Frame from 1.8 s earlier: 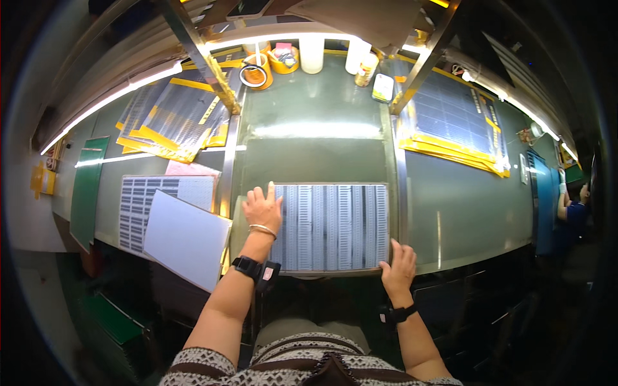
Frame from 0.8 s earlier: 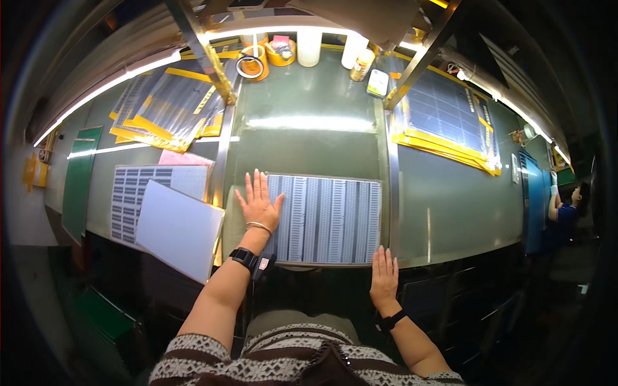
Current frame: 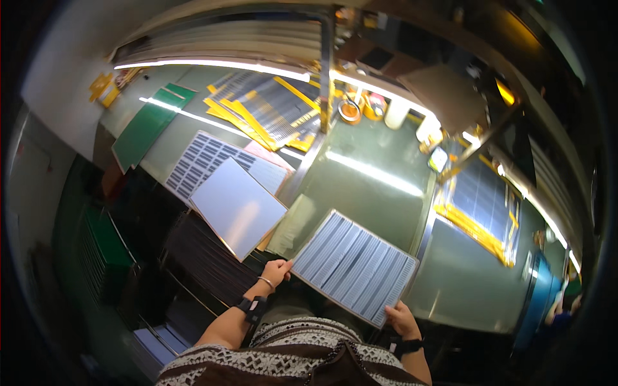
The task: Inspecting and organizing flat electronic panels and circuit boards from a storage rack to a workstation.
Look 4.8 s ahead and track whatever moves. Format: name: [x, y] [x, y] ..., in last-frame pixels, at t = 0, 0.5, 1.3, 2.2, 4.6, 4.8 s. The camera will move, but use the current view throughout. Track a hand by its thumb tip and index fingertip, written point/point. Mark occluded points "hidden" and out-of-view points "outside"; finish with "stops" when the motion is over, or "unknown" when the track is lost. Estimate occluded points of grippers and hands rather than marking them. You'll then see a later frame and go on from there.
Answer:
panel with striped circuit film: [354, 267] [349, 3] hidden hidden hidden hidden
small blank blue panel: [238, 207] [241, 210] [228, 197] outside hidden hidden
left hand: [290, 262]/[289, 273] [234, 243]/[242, 251] [217, 254]/[220, 247] outside [213, 332]/[215, 337] [206, 332]/[206, 336]
right hand: [388, 307]/[385, 300] [437, 96]/[436, 89] [250, 141]/[258, 134] outside [256, 311]/[260, 312] [311, 323]/[314, 321]

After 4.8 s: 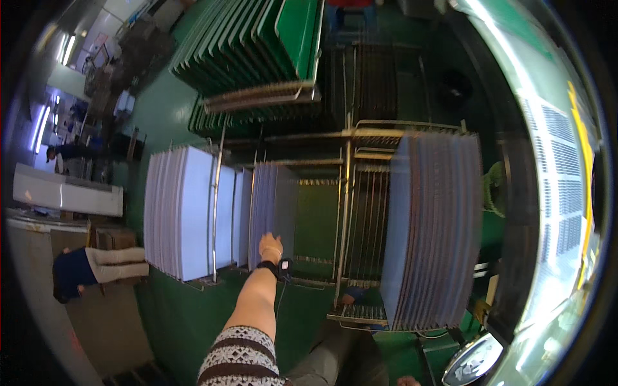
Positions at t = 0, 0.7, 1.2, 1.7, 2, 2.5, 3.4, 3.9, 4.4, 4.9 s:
large blue copper-edged panel: [555, 198] [555, 198] [555, 198] [555, 198] [555, 198] [546, 205] [560, 221] [570, 227] hidden [551, 241]
large blue copper-edged panel: [282, 214] [257, 210] [233, 248] [514, 331] [501, 373] [498, 378] stops
clear film with black block pattern: [555, 198] [555, 198] [555, 198] [555, 198] [555, 198] [546, 205] [560, 221] [569, 226] hidden hidden
left hand: [280, 237]/[273, 237] [232, 231]/[230, 235] [117, 338]/[126, 342] unknown
right hand: [401, 383]/[402, 380] [399, 380]/[396, 380] [366, 366]/[384, 330] outside outside outside [496, 330]/[516, 314] [514, 322]/[533, 307] unknown

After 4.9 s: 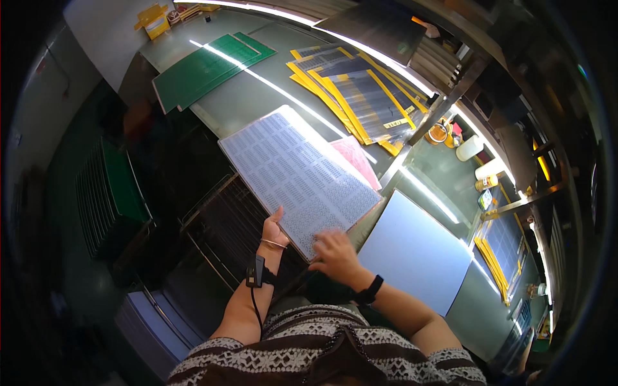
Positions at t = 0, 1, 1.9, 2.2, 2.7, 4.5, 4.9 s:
large blue copper-edged panel: [297, 181] [296, 171] [311, 170] stops
clear film with fine gray circuit pattern: [297, 181] [343, 114] [408, 257] [415, 259] [413, 259] [405, 260] [406, 260]
left hand: [280, 206]/[291, 201] [274, 200]/[279, 204] [353, 217]/[349, 216] [372, 214]/[373, 214] [377, 208]/[371, 210] unknown
right hand: [321, 259]/[326, 241] [451, 194]/[453, 189] [431, 321]/[430, 320] [436, 318]/[437, 321] [436, 319]/[438, 321] [439, 314]/[447, 302] [416, 323]/[430, 309]

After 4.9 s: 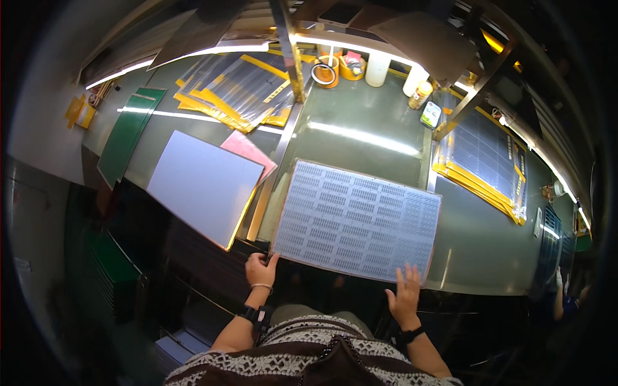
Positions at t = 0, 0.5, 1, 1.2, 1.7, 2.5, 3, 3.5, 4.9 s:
large blue copper-edged panel: [205, 186] [205, 186] [201, 183] [199, 181] [205, 190] [192, 198] [188, 215] [196, 207] [162, 286]
large blue copper-edged panel: [355, 224] [358, 222] [365, 217] [369, 212] [297, 248] stops
clear film with black block pattern: hidden hidden hidden hidden hidden [180, 215] [182, 225] [197, 207] [138, 198]
left hand: [276, 254]/[264, 254] [276, 248]/[277, 260] [218, 229]/[227, 232] [220, 220]/[226, 221] [222, 254]/[230, 250] [191, 227]/[207, 208] [223, 248]/[226, 237] [199, 250]/[220, 231] [182, 321]/[183, 314]
right hand: [390, 292]/[399, 271] [381, 271]/[374, 261] [416, 181]/[420, 181] [411, 174]/[412, 166] [278, 189]/[267, 191] [241, 236]/[221, 236] [246, 275]/[234, 257] [236, 278]/[229, 268] [209, 183]/[212, 186]

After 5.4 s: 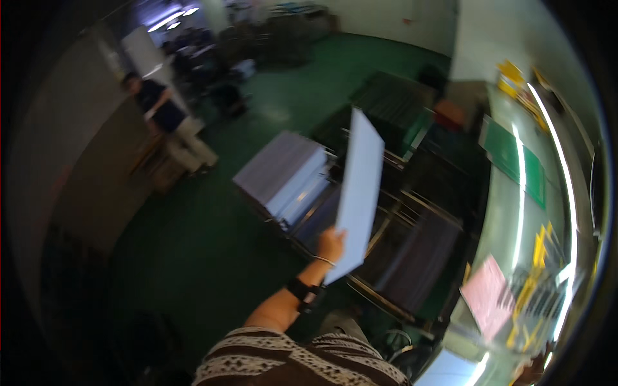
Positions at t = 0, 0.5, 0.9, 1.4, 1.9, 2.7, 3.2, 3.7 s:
large blue copper-edged panel: [357, 193] [359, 204] [376, 218] [387, 227] [402, 226] [400, 228] hidden hidden
clear film with black block pattern: [519, 291] [512, 315] [520, 312] [518, 320] [515, 335] [510, 384] [426, 363] [411, 379]
left hand: [346, 232]/[340, 234] [348, 237]/[341, 240] [361, 244]/[359, 241] [374, 253]/[371, 250] [388, 250]/[385, 248] [395, 259]/[384, 248] [472, 286]/[459, 310] [457, 325]/[455, 325]

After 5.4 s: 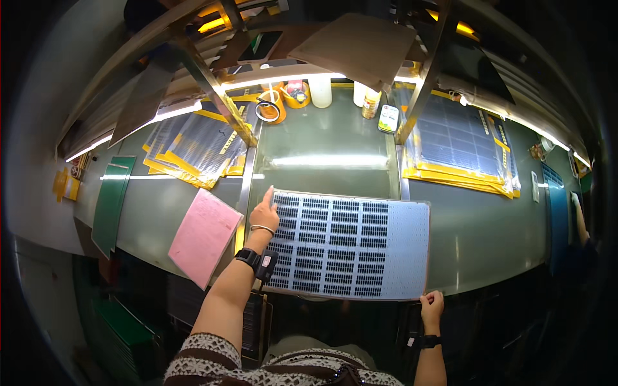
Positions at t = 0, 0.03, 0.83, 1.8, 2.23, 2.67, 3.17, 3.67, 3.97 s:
large blue copper-edged panel: [346, 246] [346, 246] [346, 246] [346, 246] [339, 249] [347, 264] [301, 142] [176, 10] [138, 44]
clear film with black block pattern: [346, 246] [345, 246] [346, 248] [346, 248] [341, 247] [349, 261] [305, 140] [177, 10] [138, 44]
left hand: [274, 205]/[269, 186] [274, 206]/[271, 187] [282, 207]/[277, 191] [277, 232]/[261, 215] [258, 283]/[256, 292] [271, 290]/[273, 295] [159, 268]/[177, 252] [220, 310]/[226, 311] [214, 339]/[219, 338]
right hand: [423, 297]/[427, 299] [423, 297]/[428, 299] [427, 253]/[427, 235] [418, 313]/[422, 295] [418, 300]/[416, 304] [423, 308]/[421, 304] [462, 247]/[466, 223] [214, 34]/[214, 24] [146, 115]/[155, 128]

